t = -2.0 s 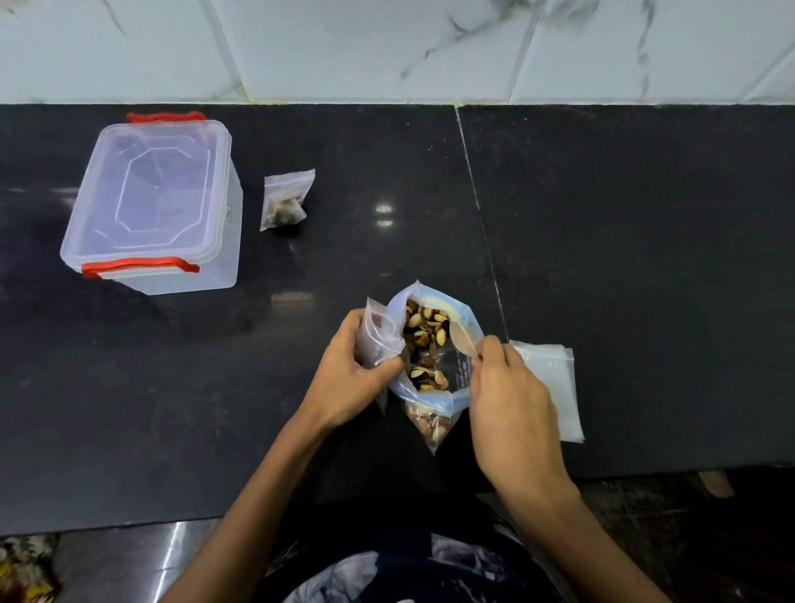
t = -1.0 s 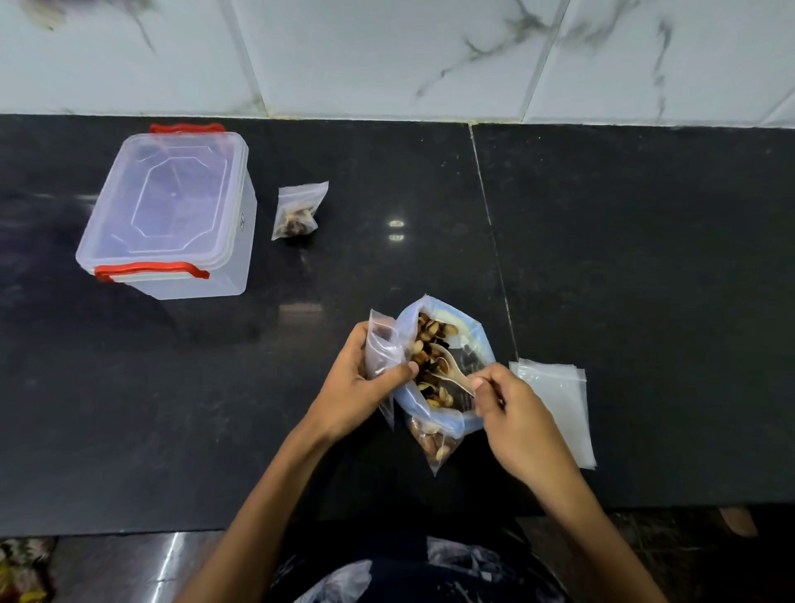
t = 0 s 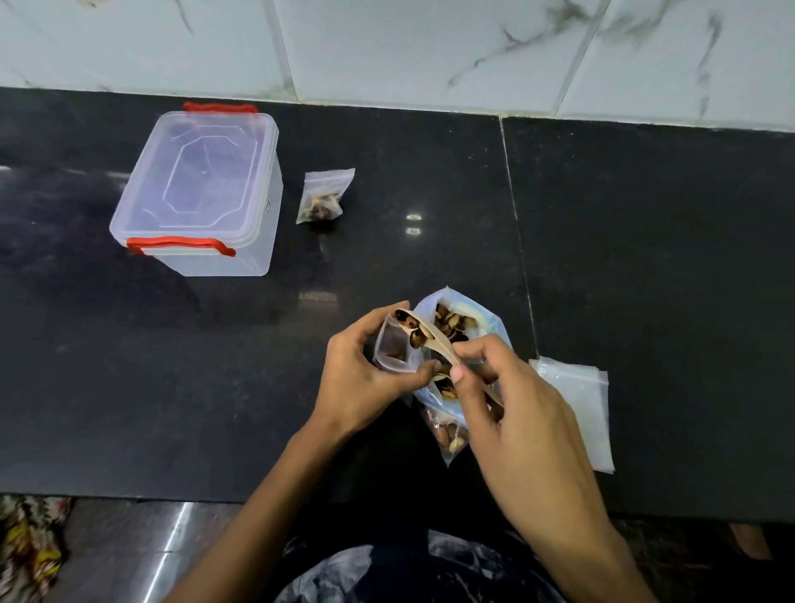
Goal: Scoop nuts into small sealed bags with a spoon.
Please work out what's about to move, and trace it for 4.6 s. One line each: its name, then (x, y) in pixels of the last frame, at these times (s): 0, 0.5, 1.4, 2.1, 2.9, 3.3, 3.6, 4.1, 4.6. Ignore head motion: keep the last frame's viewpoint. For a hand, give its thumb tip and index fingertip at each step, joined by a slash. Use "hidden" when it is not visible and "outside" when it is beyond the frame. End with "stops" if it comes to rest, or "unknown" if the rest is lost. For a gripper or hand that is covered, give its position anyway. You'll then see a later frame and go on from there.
wooden spoon: (446, 352) (440, 351) (481, 387) (484, 390) (425, 362) (417, 357) (484, 330) (468, 372) (495, 392)
small clear zip bag: (396, 347) (393, 349) (393, 360) (381, 364) (370, 363) (371, 354) (371, 328) (341, 319) (324, 331)
left hand: (434, 366)/(414, 304) (433, 369)/(406, 305) (408, 387)/(411, 326) (407, 389)/(415, 341) (417, 382)/(394, 335) (415, 374)/(391, 325) (397, 340)/(378, 296) (344, 271)/(362, 277) (348, 280)/(359, 284)
right hand: (450, 361)/(439, 357) (440, 369)/(429, 362) (492, 384)/(483, 385) (495, 388)/(480, 392) (430, 375)/(420, 363) (416, 377)/(406, 350) (495, 339)/(477, 337) (443, 323)/(447, 306) (354, 272)/(341, 281)

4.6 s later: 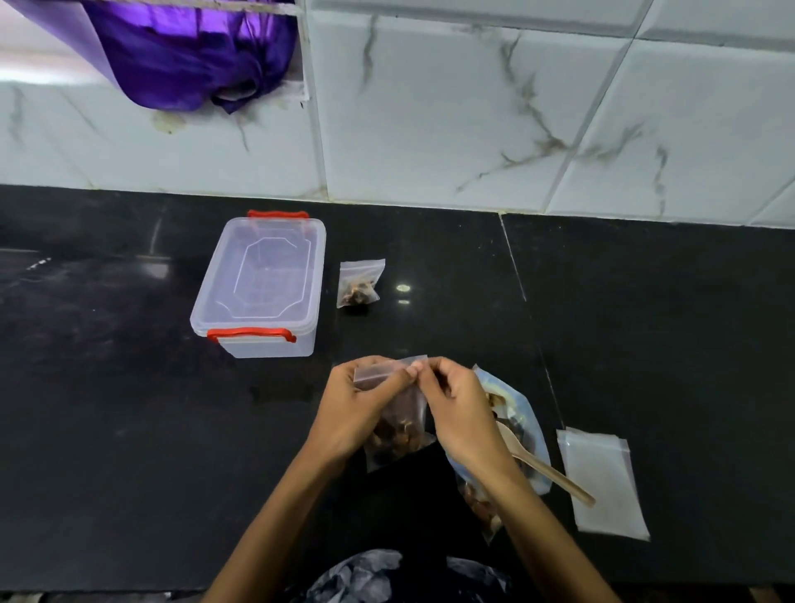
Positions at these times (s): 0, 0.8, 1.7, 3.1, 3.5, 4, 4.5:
small clear zip bag: (396, 413) (397, 395) (383, 376) (361, 307) stops
left hand: (414, 367)/(419, 368) (392, 363)/(398, 360) (360, 355)/(365, 347) (353, 344)/(336, 308) (362, 360)/(339, 320) (363, 363)/(336, 315) (409, 380)/(385, 332)
right hand: (414, 359)/(400, 366) (419, 353)/(409, 358) (402, 373)/(408, 355) (389, 329)/(378, 296) (423, 327)/(433, 281) (592, 372)/(622, 316) (593, 457)/(618, 458)

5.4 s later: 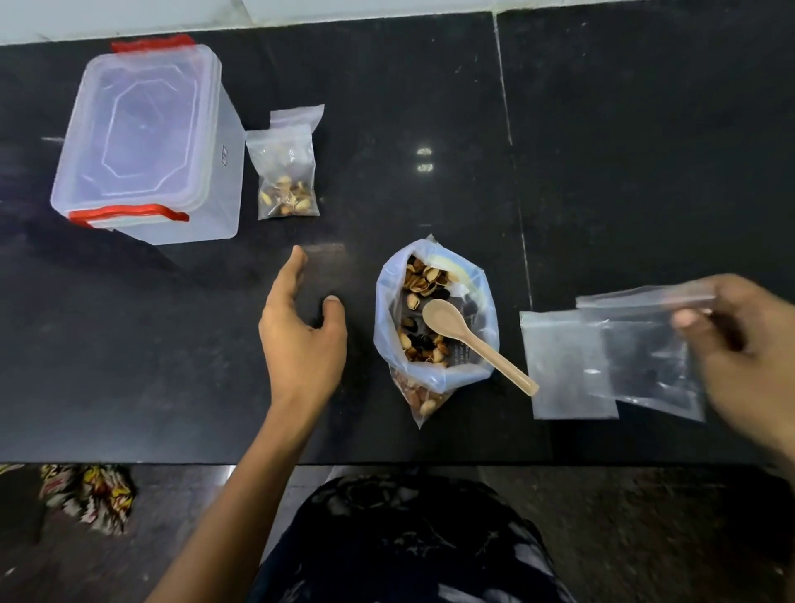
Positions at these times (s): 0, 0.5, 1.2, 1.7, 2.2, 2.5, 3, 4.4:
small clear zip bag: (643, 351) (346, 264) (257, 263) (253, 284) (277, 258) (308, 281) (318, 309) (340, 312)
left hand: (331, 296)/(294, 243) (233, 245)/(275, 231) (222, 263)/(204, 248) (251, 269)/(261, 258) (277, 267)/(299, 251) (254, 261)/(270, 265) (272, 282)/(297, 296) (283, 296)/(307, 310)
right hand: (664, 300)/(645, 298) (381, 265)/(388, 255) (267, 286)/(258, 277) (268, 288)/(268, 276) (309, 281)/(291, 247) (321, 290)/(292, 278) (318, 322)/(315, 314) (362, 328)/(334, 295)

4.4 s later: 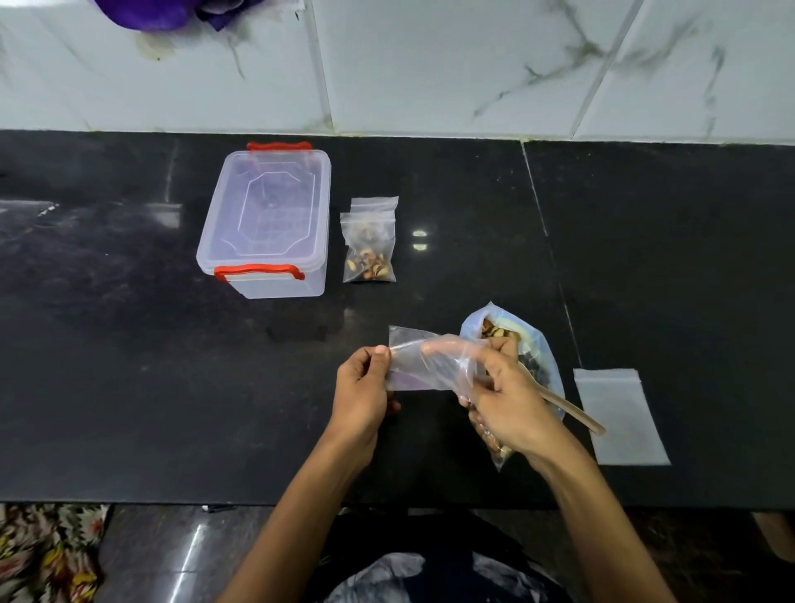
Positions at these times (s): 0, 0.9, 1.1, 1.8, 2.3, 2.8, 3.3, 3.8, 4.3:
wooden spoon: (553, 398) (553, 398) (553, 398) (553, 398) (548, 395) (545, 393) (566, 393) (536, 395) (542, 396)
small clear zip bag: (434, 361) (430, 361) (435, 366) (432, 371) (428, 375) (446, 370) (456, 395) (469, 426) (471, 430)
left hand: (382, 345)/(402, 359) (380, 347)/(391, 373) (383, 347)/(395, 370) (421, 379)/(396, 297) (468, 403)/(429, 305) (488, 406)/(443, 310) (497, 425)/(449, 343) (485, 412)/(473, 385) (486, 419)/(471, 383)
right hand: (456, 375)/(432, 346) (442, 380)/(450, 350) (457, 380)/(447, 381) (453, 372)/(447, 366) (486, 355)/(493, 351) (556, 397)/(561, 388) (587, 389)/(571, 380) (553, 386)/(534, 386) (561, 392)/(545, 391)

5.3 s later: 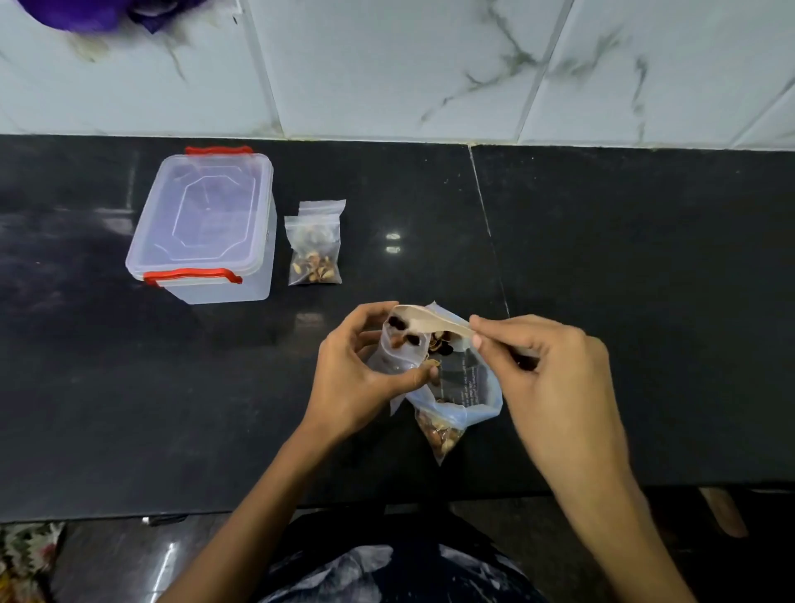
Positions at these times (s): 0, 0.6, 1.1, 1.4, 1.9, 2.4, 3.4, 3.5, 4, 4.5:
wooden spoon: (450, 326) (493, 376) (454, 360) (454, 366) (473, 356) (428, 337) (481, 402) (482, 402) (483, 384) (490, 364)
small clear zip bag: (400, 354) (382, 361) (388, 363) (386, 364) (379, 348) (387, 351) (383, 386) (384, 388) (387, 398) (374, 366)
left hand: (435, 375)/(404, 311) (405, 378)/(388, 325) (414, 358)/(409, 326) (408, 355)/(403, 324) (410, 376)/(384, 311) (415, 377)/(393, 311) (417, 404)/(413, 393) (422, 402)/(413, 395) (427, 420)/(418, 400) (411, 388)/(391, 350)
right hand: (472, 339)/(463, 313) (512, 373)/(507, 364) (465, 368)/(461, 356) (468, 371)/(466, 360) (496, 369)/(492, 355) (436, 368)/(435, 339) (492, 386)/(479, 384) (488, 391)/(478, 389) (493, 376)/(483, 371) (508, 358)/(495, 354)

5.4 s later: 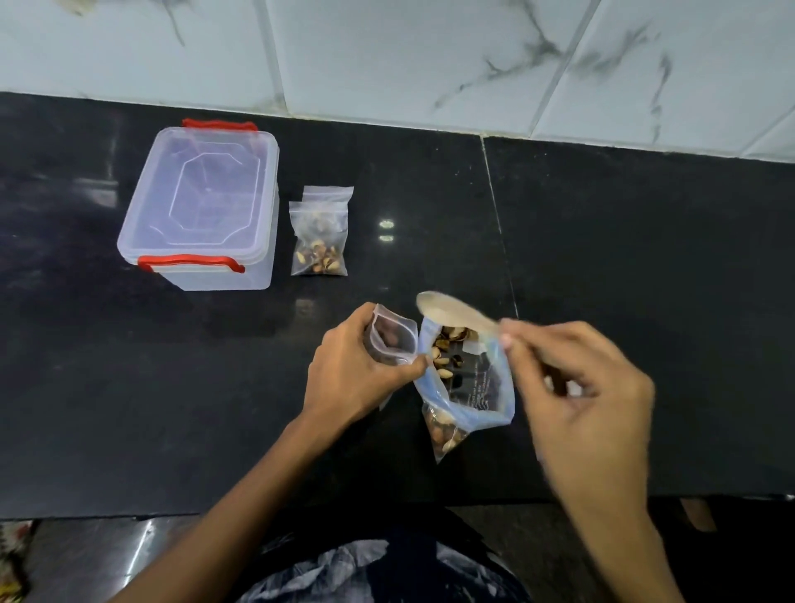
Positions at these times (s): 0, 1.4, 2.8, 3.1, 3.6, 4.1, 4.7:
wooden spoon: (482, 323) (482, 376) stops
small clear zip bag: (391, 339) (352, 318) (346, 333) (356, 340) (352, 344) (345, 342) (334, 342)
left hand: (432, 357)/(402, 336) (354, 272)/(355, 272) (338, 292)/(343, 292) (325, 290)/(339, 300) (329, 296)/(333, 313) (332, 301)/(345, 302) (337, 300)/(343, 308)
right hand: (506, 342)/(500, 315) (393, 271)/(380, 270) (337, 279)/(338, 288) (340, 295)/(330, 301) (348, 294)/(338, 308) (353, 291)/(344, 295) (360, 291)/(348, 300)

